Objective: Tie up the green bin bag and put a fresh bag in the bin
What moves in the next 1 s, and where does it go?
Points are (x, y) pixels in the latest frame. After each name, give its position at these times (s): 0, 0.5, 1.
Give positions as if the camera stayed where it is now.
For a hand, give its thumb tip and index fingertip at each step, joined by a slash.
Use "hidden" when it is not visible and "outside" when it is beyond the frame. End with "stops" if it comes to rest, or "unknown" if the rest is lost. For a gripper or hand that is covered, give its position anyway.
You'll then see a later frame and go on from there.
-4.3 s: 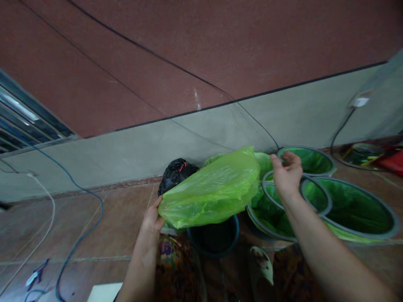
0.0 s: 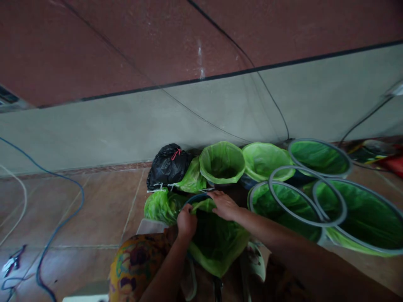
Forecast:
left hand: (191, 217)/(195, 212) (185, 224)/(190, 219) (192, 211)/(193, 211)
right hand: (214, 210)/(207, 196) (210, 195)/(208, 198) (216, 205)/(211, 196)

